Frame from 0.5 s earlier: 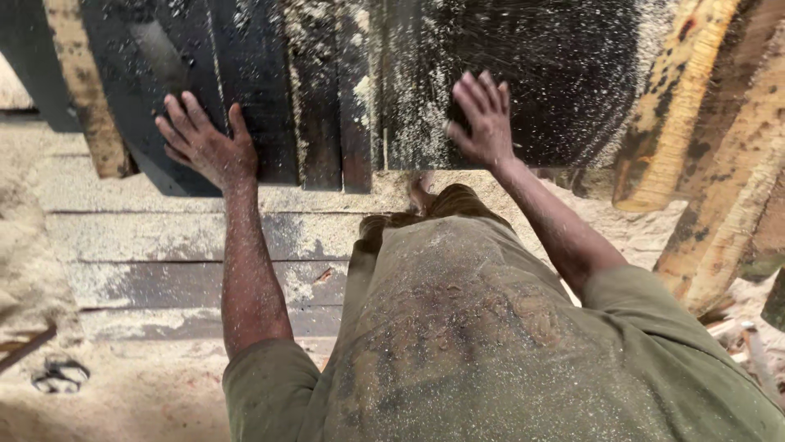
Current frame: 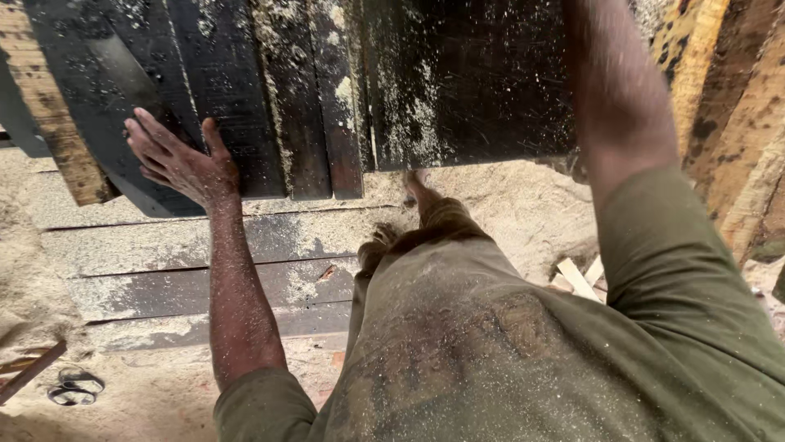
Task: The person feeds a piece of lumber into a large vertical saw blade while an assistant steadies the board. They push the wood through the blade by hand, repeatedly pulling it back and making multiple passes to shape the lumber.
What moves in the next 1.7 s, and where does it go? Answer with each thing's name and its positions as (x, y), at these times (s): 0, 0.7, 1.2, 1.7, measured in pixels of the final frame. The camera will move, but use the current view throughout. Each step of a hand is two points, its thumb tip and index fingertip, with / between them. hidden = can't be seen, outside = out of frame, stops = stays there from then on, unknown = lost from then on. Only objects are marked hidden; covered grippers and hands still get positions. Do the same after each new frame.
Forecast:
pale wooden plank: hidden (444, 208) (395, 178) (394, 165)
left hand: (205, 112)/(132, 105) (436, 259)/(410, 219) (380, 210)/(367, 202) (371, 173)/(365, 165)

